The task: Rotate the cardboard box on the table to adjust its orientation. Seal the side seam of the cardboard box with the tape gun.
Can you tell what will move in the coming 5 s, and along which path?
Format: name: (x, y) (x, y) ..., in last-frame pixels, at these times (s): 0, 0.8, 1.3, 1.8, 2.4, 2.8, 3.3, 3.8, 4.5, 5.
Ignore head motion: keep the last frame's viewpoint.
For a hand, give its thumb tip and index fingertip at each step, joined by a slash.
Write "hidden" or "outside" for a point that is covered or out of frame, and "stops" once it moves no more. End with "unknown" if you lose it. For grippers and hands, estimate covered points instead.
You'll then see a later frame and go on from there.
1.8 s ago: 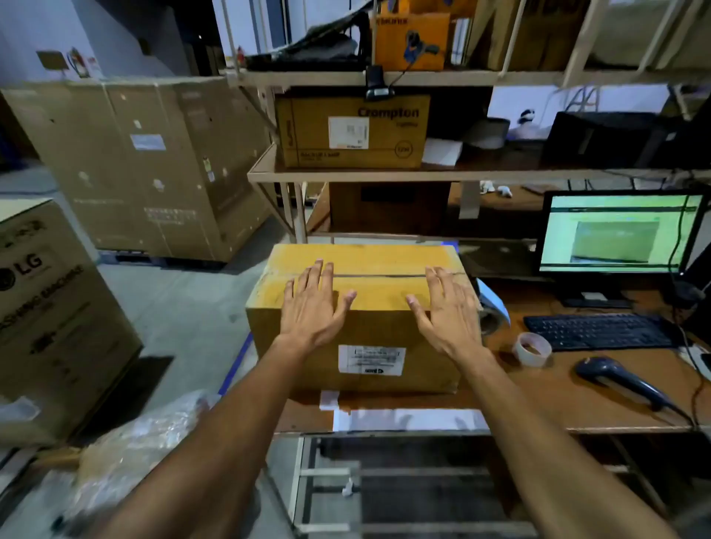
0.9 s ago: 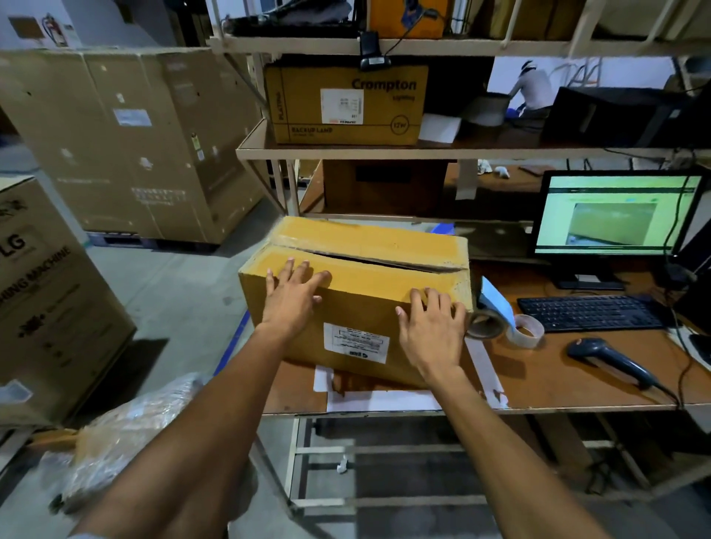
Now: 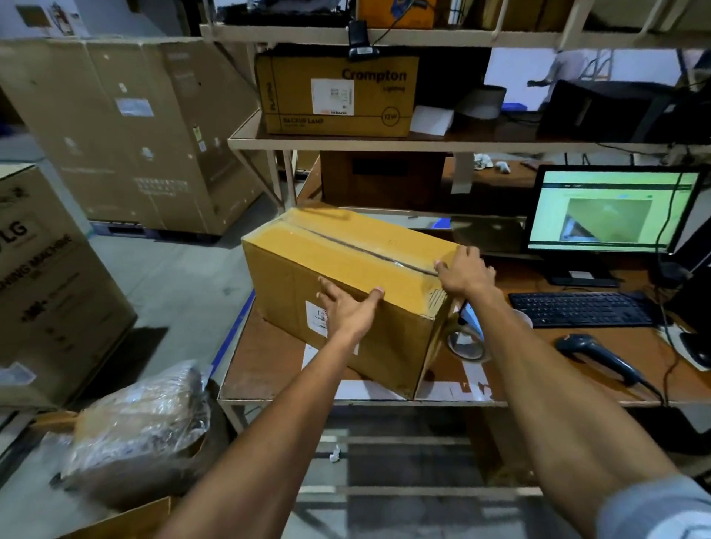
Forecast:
yellow-brown cardboard box: (355, 295) (379, 285) (394, 287) (374, 284) (368, 282) stops
blue tape gun with clear tape roll: (468, 335) (468, 335) (468, 335) (468, 335) (358, 344) (360, 344) (358, 362) (360, 357) (365, 349) (360, 371)
left hand: (380, 288)/(319, 279) (363, 281)/(334, 268) (417, 337)/(384, 283) (313, 310)/(313, 273) (378, 350)/(344, 318) (366, 364)/(350, 323) (362, 380)/(351, 341) (367, 376)/(355, 336) (373, 360)/(358, 328) (370, 389)/(356, 352)
right hand: (437, 262)/(459, 250) (443, 275)/(489, 261) (461, 278)/(501, 275) (411, 288)/(442, 293) (357, 290)/(359, 268) (356, 310)/(356, 268) (364, 329)/(354, 268) (354, 323)/(351, 268) (359, 326)/(357, 261) (359, 328)/(357, 261)

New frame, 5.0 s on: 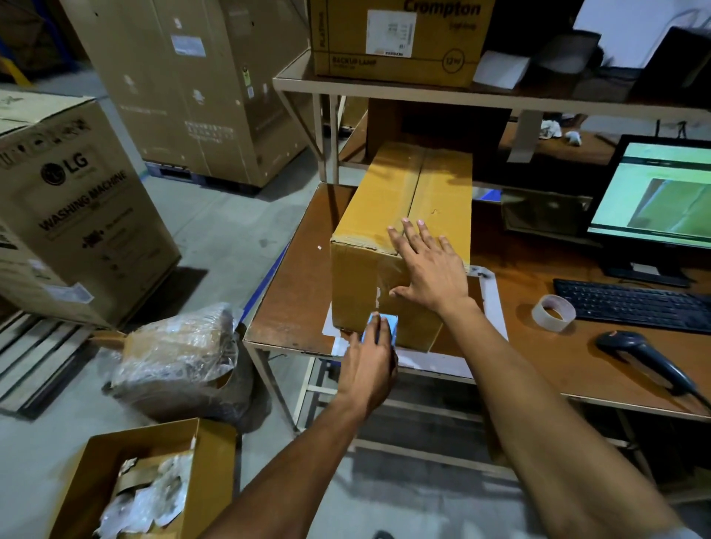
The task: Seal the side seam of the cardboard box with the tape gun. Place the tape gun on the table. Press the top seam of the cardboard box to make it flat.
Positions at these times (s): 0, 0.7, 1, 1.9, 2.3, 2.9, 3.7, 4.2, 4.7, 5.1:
blue tape gun with clear tape roll: (381, 335) (307, 306) (274, 288) (290, 290) stops
left hand: (389, 353)/(380, 315) (311, 306)/(296, 280) (272, 282)/(262, 262) (280, 288)/(285, 279) (281, 293)/(287, 290) (308, 195)/(315, 197) (383, 268)/(380, 238) (390, 275)/(381, 224) (387, 269)/(376, 224) (392, 268)/(377, 228)
right hand: (386, 291)/(393, 220) (348, 288)/(345, 267) (277, 291)/(300, 280) (285, 284)/(302, 272) (275, 284)/(299, 275) (305, 194)/(309, 192) (397, 267)/(421, 244) (396, 268)/(421, 242) (403, 273)/(421, 244) (405, 265)/(419, 245)

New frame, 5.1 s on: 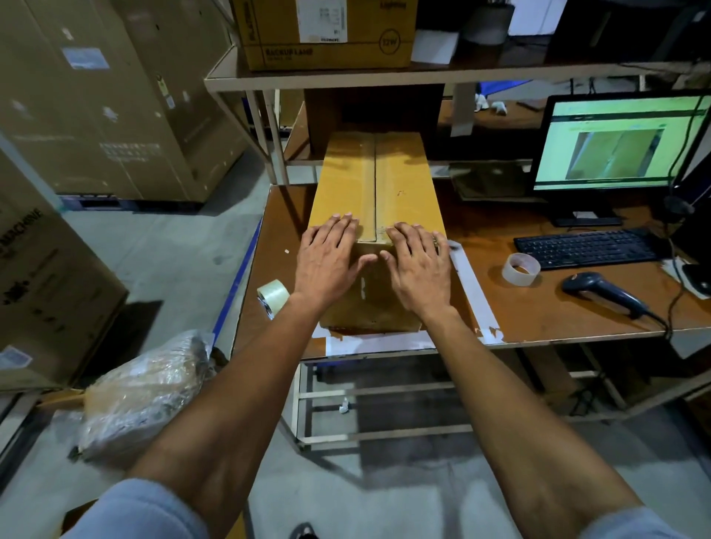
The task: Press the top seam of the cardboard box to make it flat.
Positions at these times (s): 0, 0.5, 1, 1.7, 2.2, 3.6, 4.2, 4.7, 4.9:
yellow-brown cardboard box: (375, 231) (376, 231) (376, 230) (377, 230) (375, 229) (377, 224) (377, 219) stops
left hand: (375, 255)/(351, 218) (366, 270)/(355, 213) (364, 247)/(358, 221) (367, 253)/(358, 222) (360, 272)/(358, 217) (381, 208)/(371, 188) (368, 236)/(361, 212) stops
right hand: (387, 249)/(396, 227) (376, 260)/(399, 228) (378, 247)/(397, 230) (381, 253)/(395, 230) (377, 274)/(395, 230) (380, 194)/(385, 179) (376, 206)/(380, 204) (375, 237)/(392, 219) (381, 234)/(396, 214)

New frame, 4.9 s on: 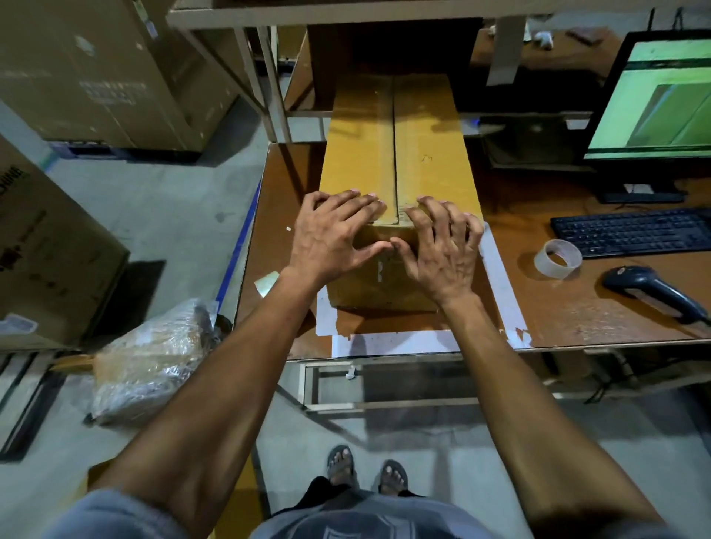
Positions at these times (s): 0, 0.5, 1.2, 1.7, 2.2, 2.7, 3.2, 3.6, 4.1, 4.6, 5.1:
yellow-brown cardboard box: (399, 198) (402, 193) (406, 195) (410, 198) (403, 217) (397, 228) (401, 220) (404, 205) (392, 190) (391, 175) (395, 164)
left hand: (388, 236)/(375, 198) (393, 225)/(373, 193) (388, 239)/(374, 192) (387, 234)/(379, 193) (393, 250)/(384, 212) (393, 253)/(392, 207) (402, 252)/(411, 217) (404, 222)/(422, 182) (393, 190)/(388, 174) (351, 208)/(366, 154) (358, 216)/(369, 151)
right hand: (400, 231)/(420, 205) (411, 228)/(428, 197) (408, 245)/(430, 205) (408, 237)/(430, 207) (429, 247)/(434, 210) (404, 253)/(465, 224) (406, 274)/(481, 220) (460, 240)/(516, 189) (481, 192)/(515, 172) (503, 165)/(518, 165) (490, 154)/(522, 164)

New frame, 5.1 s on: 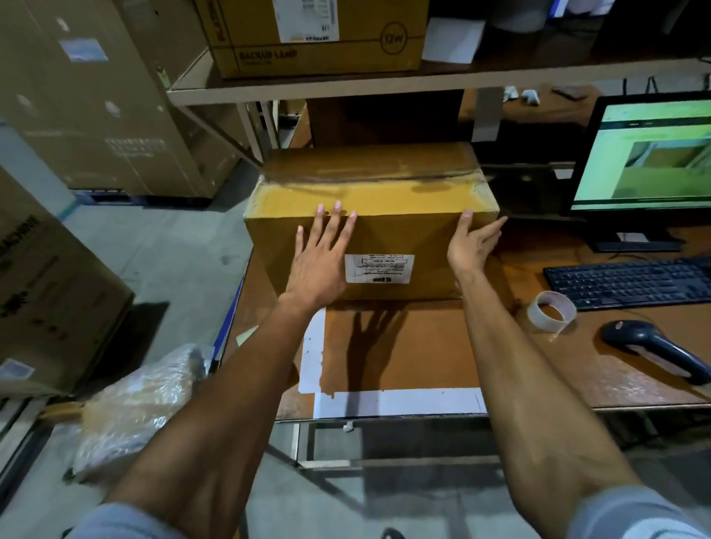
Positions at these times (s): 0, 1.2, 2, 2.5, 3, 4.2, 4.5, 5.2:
yellow-brown cardboard box: (371, 224) (356, 230) stops
blue tape gun with clear tape roll: (247, 338) (271, 350) (323, 361) (332, 329) (347, 322) (364, 316) stops
left hand: (340, 271)/(348, 211) (241, 346)/(233, 314) (304, 359)/(292, 328) (316, 342)/(307, 323) (332, 334)/(323, 324) (342, 349)/(345, 338) (338, 337)/(341, 333) (345, 338)/(348, 335)
right hand: (469, 212)/(503, 220) (271, 364)/(289, 341) (334, 369)/(330, 341) (357, 336)/(368, 322) (350, 337)/(335, 333) (383, 327)/(366, 329) (381, 325)/(366, 325) (387, 325)/(373, 317)

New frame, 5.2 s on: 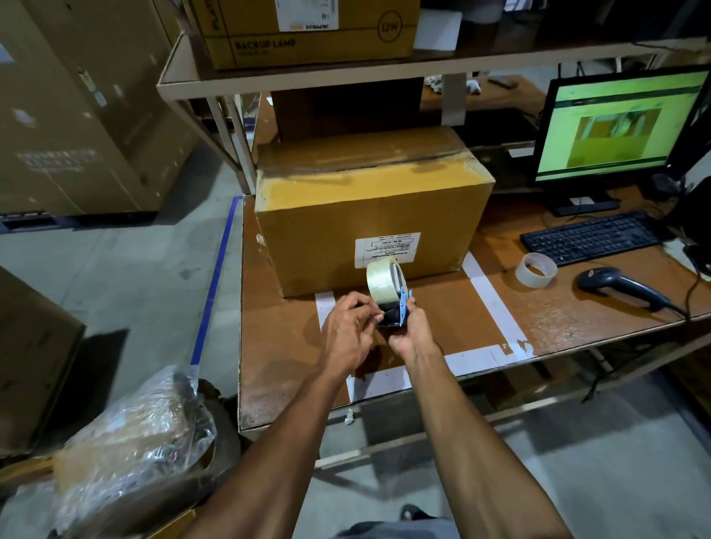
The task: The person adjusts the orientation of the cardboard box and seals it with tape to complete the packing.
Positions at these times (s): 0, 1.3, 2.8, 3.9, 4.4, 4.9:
blue tape gun with clear tape roll: (388, 291) (436, 274) (369, 313) (307, 310) stops
left hand: (377, 317)/(380, 314) (391, 381)/(390, 331) (375, 290)/(345, 266) (315, 288)/(278, 306) (302, 283)/(269, 302) (366, 333)/(350, 316)
right hand: (405, 302)/(388, 297) (447, 289)/(436, 279) (378, 304)/(362, 321) (369, 311)/(366, 301) (375, 311)/(367, 306) (374, 309)/(365, 306)

